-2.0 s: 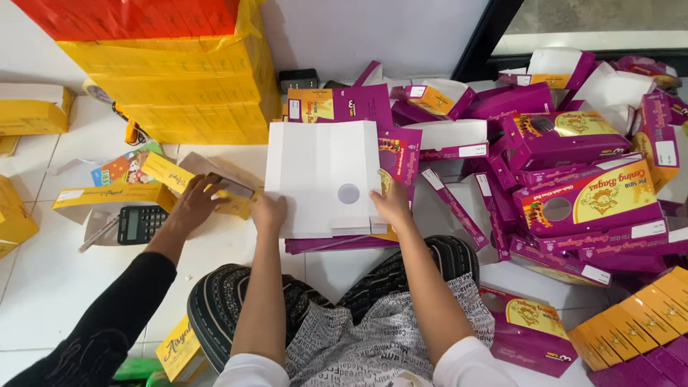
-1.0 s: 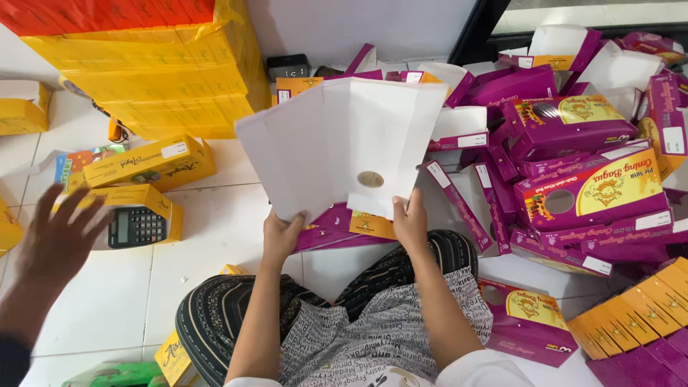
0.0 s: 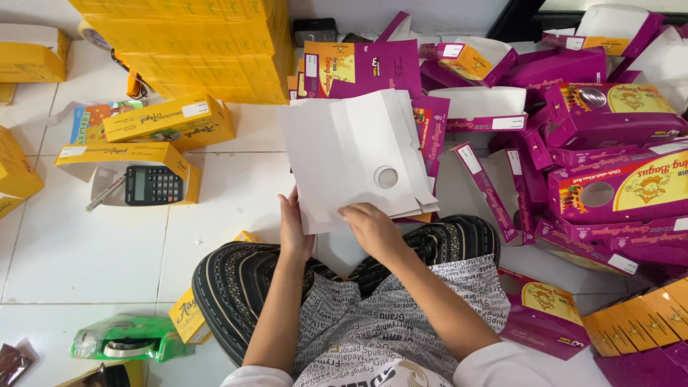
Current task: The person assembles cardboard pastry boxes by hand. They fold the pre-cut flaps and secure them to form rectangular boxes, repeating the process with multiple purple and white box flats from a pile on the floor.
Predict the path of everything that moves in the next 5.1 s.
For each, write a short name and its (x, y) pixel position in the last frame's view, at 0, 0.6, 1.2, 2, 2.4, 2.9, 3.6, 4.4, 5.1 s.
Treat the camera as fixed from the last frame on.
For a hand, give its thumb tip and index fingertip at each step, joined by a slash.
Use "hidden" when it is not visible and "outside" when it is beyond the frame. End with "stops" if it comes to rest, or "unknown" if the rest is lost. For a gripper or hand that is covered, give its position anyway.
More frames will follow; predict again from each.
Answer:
purple and white pastry box: (353, 161) (369, 183) (378, 184) (348, 172) (313, 126) (293, 256) (312, 177) (322, 193) (329, 155)
bunch of white-backed box flats: (360, 158) (362, 142) stops
left hand: (285, 198)/(297, 187) (332, 216)/(320, 220) (365, 244)/(363, 225) (348, 221)/(346, 221) (379, 243)/(371, 227) (363, 245)/(342, 230) (366, 278)/(366, 237) (354, 247)/(356, 228) (366, 267)/(351, 221)
right hand: (347, 220)/(341, 217) (363, 236)/(350, 237) (373, 234)/(360, 239) (395, 224)/(384, 220) (374, 231)/(379, 225) (381, 227)/(381, 225) (388, 235)/(386, 224) (367, 239)/(360, 238) (353, 245)/(385, 194)

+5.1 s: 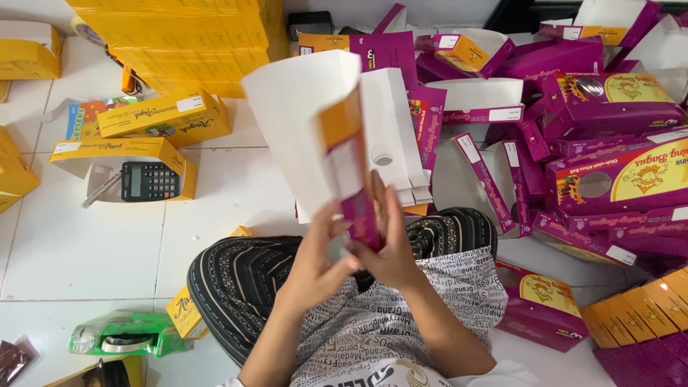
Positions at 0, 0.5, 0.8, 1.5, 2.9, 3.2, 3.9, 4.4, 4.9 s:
purple and white pastry box: (323, 145) (354, 160) (365, 157) (297, 192) (325, 182) (326, 206) (310, 219) (302, 228) (283, 210)
left hand: (361, 258)/(345, 211) (329, 199)/(321, 197) (346, 211)/(351, 206) (369, 231)/(345, 192) (335, 214)/(319, 191) (328, 201)/(318, 192) (348, 213)/(342, 200) (343, 225)/(335, 215) (341, 217)/(335, 206)
right hand: (348, 237)/(380, 185) (351, 215)/(342, 214) (355, 216)/(354, 223) (360, 208)/(364, 201) (345, 213)/(350, 204) (342, 216)/(344, 212) (364, 212)/(355, 205) (365, 214)/(353, 210) (356, 220)/(351, 207)

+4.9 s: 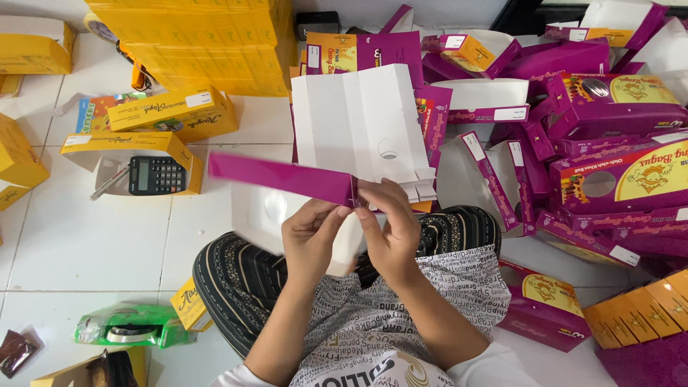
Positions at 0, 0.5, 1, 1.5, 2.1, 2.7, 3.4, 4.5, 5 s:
purple and white pastry box: (290, 202) (289, 200) (344, 242) (645, 85) (617, 81) stops
bunch of white-backed box flats: (360, 131) (360, 131) (360, 131) (360, 131) (358, 136) (354, 154) (382, 133) (351, 148) (349, 142)
left hand: (346, 211)/(341, 200) (344, 223)/(338, 213) (377, 243)/(374, 230) (378, 231)/(390, 224) (333, 226)/(335, 190) (314, 185)/(292, 182) (315, 180)/(302, 163) (347, 222)/(345, 203) (339, 208)/(341, 204)
right hand: (362, 213)/(356, 200) (351, 235)/(347, 211) (394, 260)/(401, 218) (606, 152)/(645, 162) (352, 218)/(344, 193) (403, 177)/(429, 166) (409, 168)/(433, 150) (360, 200)/(360, 202) (358, 194)/(368, 172)

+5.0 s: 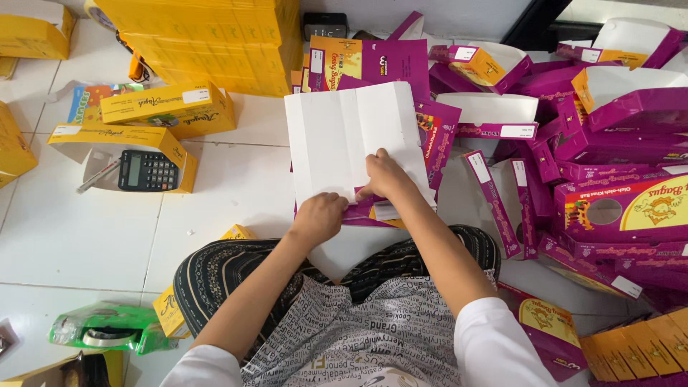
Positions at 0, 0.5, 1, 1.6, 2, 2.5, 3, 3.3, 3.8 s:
bunch of white-backed box flats: (355, 148) (363, 150) (357, 149) (355, 155) (337, 176) (334, 145) (351, 164) (343, 159) (338, 152)
left hand: (340, 217)/(342, 213) (341, 199)/(321, 152) (309, 231)/(307, 209) (309, 203)/(283, 165) (263, 162)/(252, 137) (347, 188)/(347, 195) (364, 215)/(377, 209) (368, 223)/(376, 213) (369, 206)/(368, 205)
right hand: (360, 203)/(372, 182) (342, 211)/(344, 194) (336, 208)/(337, 205) (338, 215)/(332, 208) (427, 222)/(428, 218) (415, 198)/(463, 166) (390, 224)/(388, 217) (385, 205)/(388, 200) (390, 197)/(386, 189)

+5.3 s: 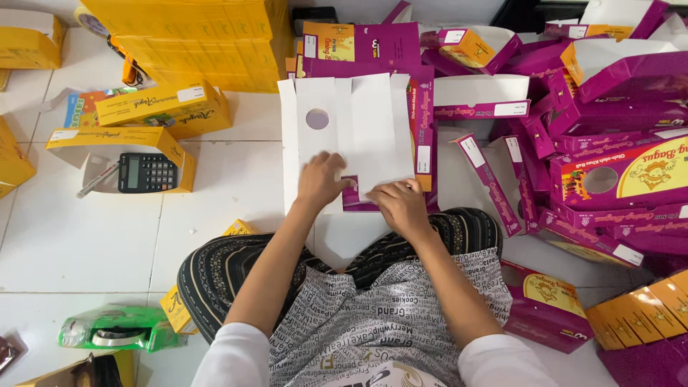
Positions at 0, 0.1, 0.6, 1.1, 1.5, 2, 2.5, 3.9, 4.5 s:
bunch of white-backed box flats: (346, 140) (349, 142) (349, 143) (358, 142) (365, 140) (362, 133) (363, 135) (364, 145) (370, 138)
purple and white pastry box: hidden hidden hidden hidden hidden hidden hidden (382, 96) (560, 75)
left hand: (351, 192)/(340, 177) (353, 191)/(334, 166) (341, 222)/(336, 201) (352, 194)/(346, 193) (351, 175)/(356, 155) (319, 212)/(321, 184) (321, 194)/(310, 167) (337, 185)/(327, 187) (339, 197)/(331, 195)
right hand: (375, 204)/(371, 204) (373, 207)/(371, 206) (355, 196)/(352, 192) (364, 213)/(361, 210) (352, 203)/(359, 203) (346, 188)/(338, 187) (348, 207)/(341, 206) (404, 122)/(407, 119) (598, 131)/(598, 127)

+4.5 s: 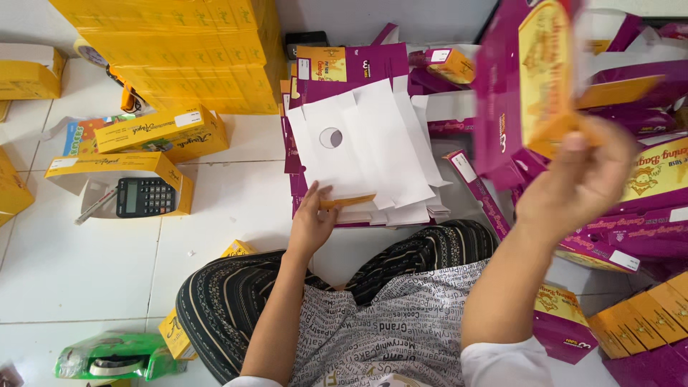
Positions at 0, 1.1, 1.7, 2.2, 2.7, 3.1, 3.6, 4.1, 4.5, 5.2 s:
bunch of white-backed box flats: (363, 153) (395, 177) stops
purple and white pastry box: (537, 91) (406, 188) (384, 148) (272, 175) (325, 226) (315, 232) (303, 220) (314, 236) (322, 157) (368, 165)
left hand: (335, 211)/(327, 210) (358, 216)/(369, 210) (376, 232)/(373, 225) (369, 214)/(373, 202) (342, 218)/(353, 215) (343, 222)/(356, 214) (341, 224)/(339, 210) (360, 228)/(359, 221) (358, 236)/(358, 211) (341, 199)/(340, 201)
right hand: (576, 142)/(576, 138) (377, 219)/(369, 232) (398, 217)/(414, 200) (383, 219)/(393, 210) (361, 212)/(362, 207) (363, 222)/(357, 217) (355, 233)/(351, 227) (384, 224)/(374, 217) (392, 238)/(394, 188) (372, 215)/(363, 215)

